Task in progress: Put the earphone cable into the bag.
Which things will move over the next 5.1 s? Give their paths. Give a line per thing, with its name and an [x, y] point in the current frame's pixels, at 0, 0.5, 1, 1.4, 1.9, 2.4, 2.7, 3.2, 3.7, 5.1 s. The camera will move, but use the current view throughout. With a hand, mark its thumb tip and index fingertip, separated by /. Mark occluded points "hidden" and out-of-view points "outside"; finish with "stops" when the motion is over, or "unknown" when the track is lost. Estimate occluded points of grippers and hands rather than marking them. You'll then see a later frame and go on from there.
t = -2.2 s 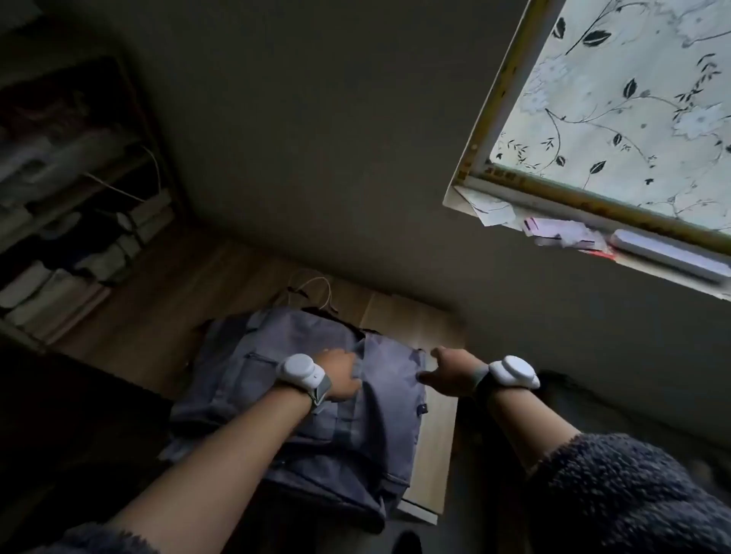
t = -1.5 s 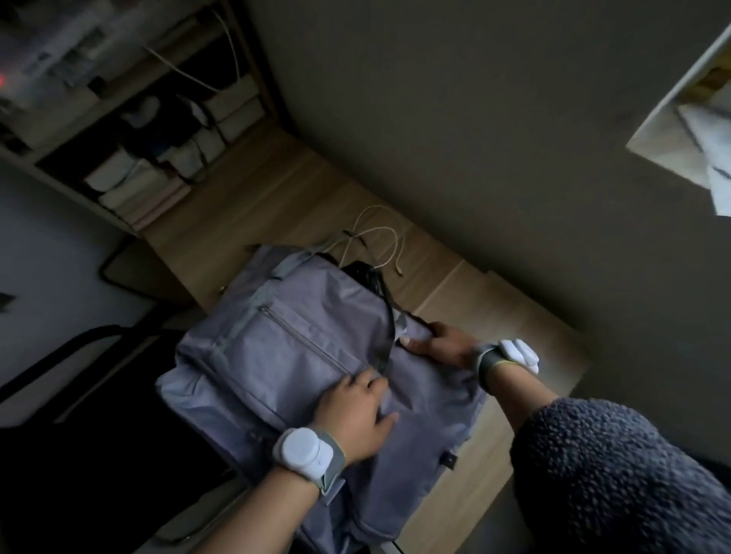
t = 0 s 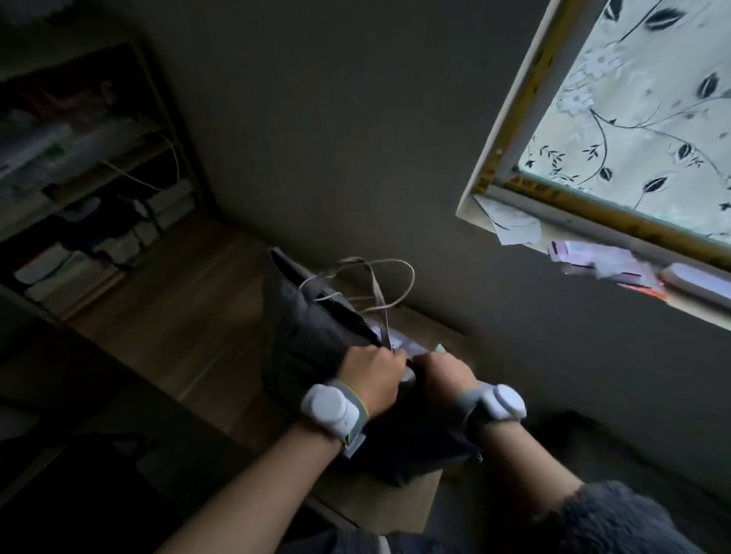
gray-purple tote bag: [360, 377] [377, 379] [377, 382] [373, 383] [377, 394] [385, 401] [385, 401] [385, 401] [385, 401] [344, 399]
white earphone cable: [371, 286] [371, 286] [371, 286] [350, 338] [369, 288] [341, 257] [367, 219] [390, 207] [373, 245] [303, 403]
left hand: [388, 370]/[398, 353] [335, 472]/[332, 419] [345, 383]/[317, 363] [303, 427]/[300, 421] [347, 338]/[328, 326] [416, 175]/[382, 132] [360, 217]/[368, 251] [389, 212]/[396, 223] [357, 237]/[361, 243] [300, 389]/[297, 391]
right hand: [418, 373]/[412, 369] [414, 354]/[421, 359] [416, 359]/[423, 361] [342, 397]/[335, 367] [387, 222]/[392, 257] [364, 30]/[366, 127] outside/[463, 57] [374, 263]/[368, 254] [352, 286]/[341, 275] [345, 365]/[376, 365]

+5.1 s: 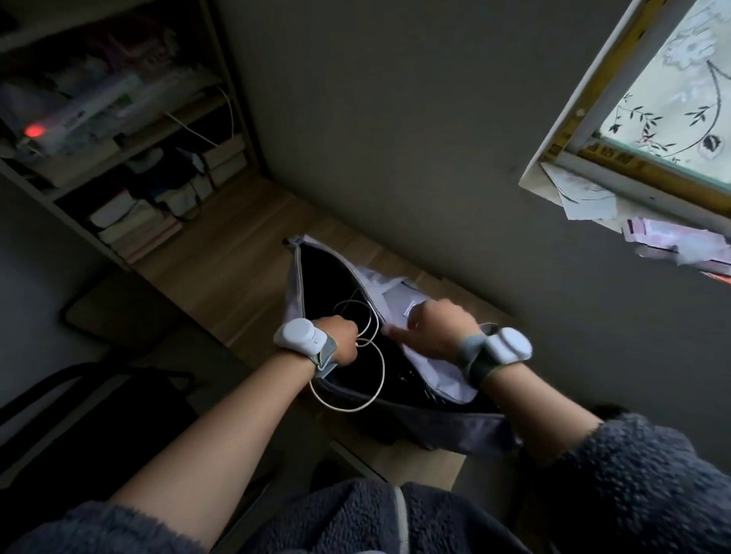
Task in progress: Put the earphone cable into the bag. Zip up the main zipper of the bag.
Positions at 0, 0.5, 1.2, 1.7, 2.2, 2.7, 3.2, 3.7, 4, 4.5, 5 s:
gray-purple tote bag: [388, 360] [390, 331] [409, 342] [469, 370] [470, 367] [396, 351] [391, 347] [360, 326] [365, 336] stops
white earphone cable: [356, 354] [390, 307] hidden hidden hidden hidden hidden hidden hidden hidden hidden
left hand: [343, 347]/[340, 349] [395, 333]/[389, 333] [382, 342]/[383, 336] [422, 347]/[417, 334] [362, 324]/[348, 313] [297, 318]/[308, 306] [285, 296]/[280, 296] [357, 338]/[381, 301] [361, 326]/[372, 319] [513, 433]/[505, 407] [537, 431]/[508, 436]
right hand: [390, 328]/[420, 332] [383, 344]/[394, 356] [410, 367]/[432, 372] [611, 379]/[595, 381] [418, 354]/[433, 351] [306, 324]/[325, 313] [305, 324]/[332, 329] [391, 332]/[393, 330] [505, 372]/[518, 389] [568, 397]/[550, 413] [559, 416]/[537, 413]

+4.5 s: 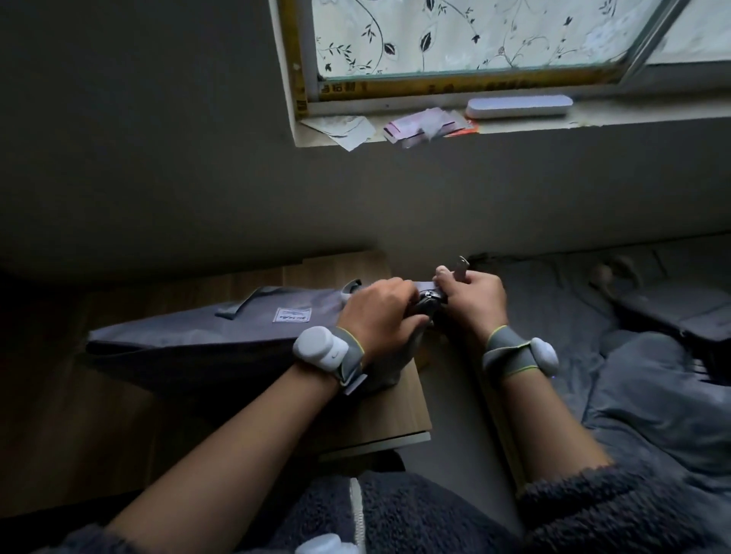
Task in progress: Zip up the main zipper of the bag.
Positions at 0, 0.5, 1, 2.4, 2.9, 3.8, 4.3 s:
gray-purple tote bag: [274, 348] [276, 349] [273, 348] [285, 347] [292, 349] [299, 353] [331, 338]
left hand: [425, 319]/[409, 308] [437, 306]/[425, 325] [422, 305]/[422, 317] [355, 297]/[347, 305] [351, 300]/[345, 310] [321, 300]/[316, 310] [295, 294]/[289, 306]
right hand: [436, 269]/[436, 288] [441, 285]/[429, 296] [424, 293]/[430, 316] [447, 294]/[450, 308] [362, 307]/[367, 315] [368, 301]/[372, 304] [416, 264]/[419, 264]

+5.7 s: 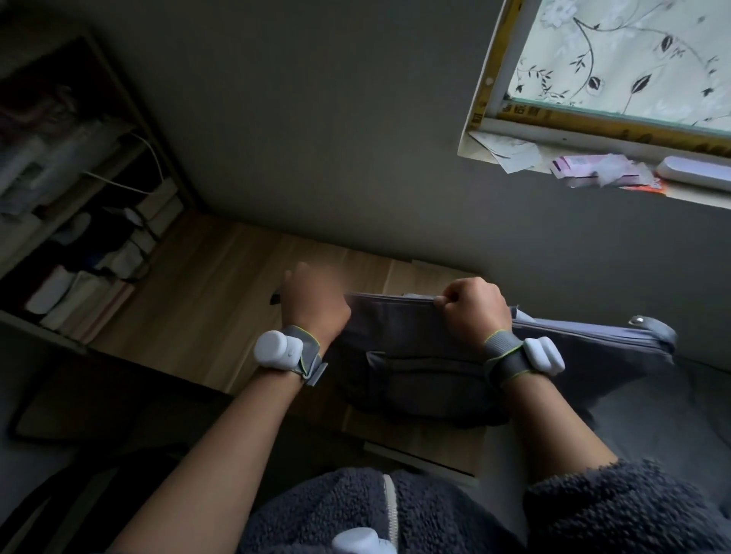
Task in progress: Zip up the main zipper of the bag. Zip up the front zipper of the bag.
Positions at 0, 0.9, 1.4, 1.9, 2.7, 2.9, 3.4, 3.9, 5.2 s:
gray-purple tote bag: [457, 354] [446, 354] [451, 355] [449, 347] [454, 317] [455, 321] [459, 325] [450, 336] [443, 316]
left hand: [334, 285]/[329, 288] [399, 395]/[390, 381] [441, 241]/[449, 234] [424, 360]/[429, 348] [420, 339]/[404, 350] [421, 340]/[410, 351] [424, 344]/[414, 356] [414, 370]/[409, 358] [408, 317]/[393, 305]
right hand: [439, 298]/[445, 305] [433, 298]/[438, 304] [532, 271]/[530, 290] [432, 367]/[435, 357] [459, 327]/[470, 336] [404, 368]/[433, 371] [421, 382]/[431, 382] [417, 374]/[424, 375] [512, 357]/[521, 358]

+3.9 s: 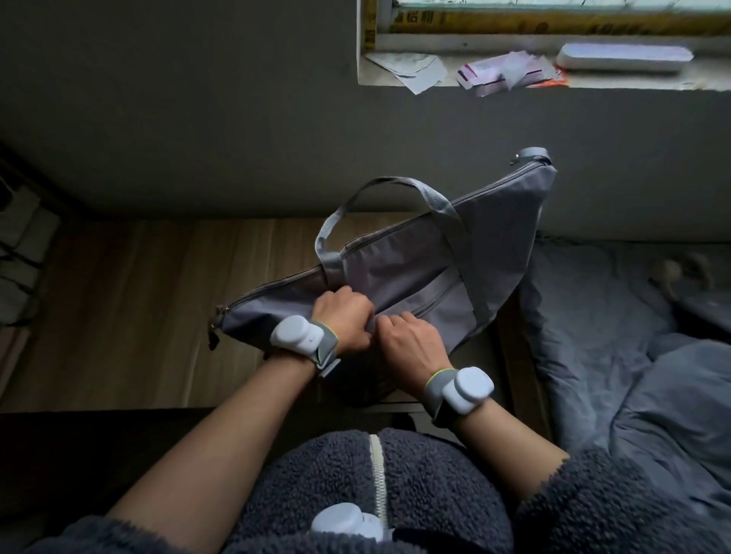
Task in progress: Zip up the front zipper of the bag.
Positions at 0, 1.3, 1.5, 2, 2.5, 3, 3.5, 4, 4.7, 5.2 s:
gray-purple tote bag: [400, 286] [388, 266] [387, 247] [378, 252] [375, 252] [362, 321] [370, 329] [367, 341] [361, 340] [362, 336]
left hand: [372, 329]/[365, 318] [353, 278]/[335, 269] [339, 250]/[328, 238] [342, 349]/[338, 351] [348, 330]/[347, 333] [345, 354]/[351, 342] [360, 406]/[370, 393] [330, 426]/[343, 415] [352, 420]/[345, 407] [366, 370]/[368, 362]
right hand: [376, 333]/[384, 331] [463, 288]/[471, 286] [437, 358]/[424, 341] [416, 342]/[415, 345] [412, 332]/[413, 337] [431, 340]/[434, 338] [413, 390]/[432, 397] [372, 374]/[377, 366] [374, 383]/[378, 379] [383, 353]/[390, 363]

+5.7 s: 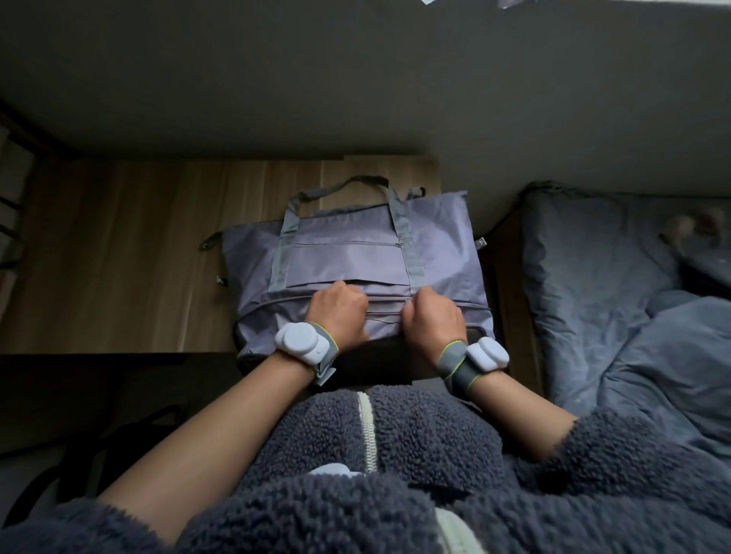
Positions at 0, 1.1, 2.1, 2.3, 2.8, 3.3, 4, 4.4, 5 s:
gray-purple tote bag: [356, 280] [350, 283] [375, 278] [375, 279] [333, 277] [335, 278] [329, 283] stops
left hand: [370, 320]/[356, 309] [369, 313]/[352, 301] [434, 340]/[433, 332] [434, 300]/[428, 296] [390, 297]/[391, 278] [337, 321]/[346, 307] [355, 322]/[356, 306] [361, 311]/[363, 301] [344, 313]/[359, 304]
right hand: [409, 302]/[419, 307] [453, 299]/[468, 313] [455, 344]/[457, 332] [456, 315]/[472, 302] [412, 310]/[422, 313] [413, 325]/[413, 312] [375, 307]/[376, 301] [378, 313]/[378, 304] [376, 309]/[386, 315]

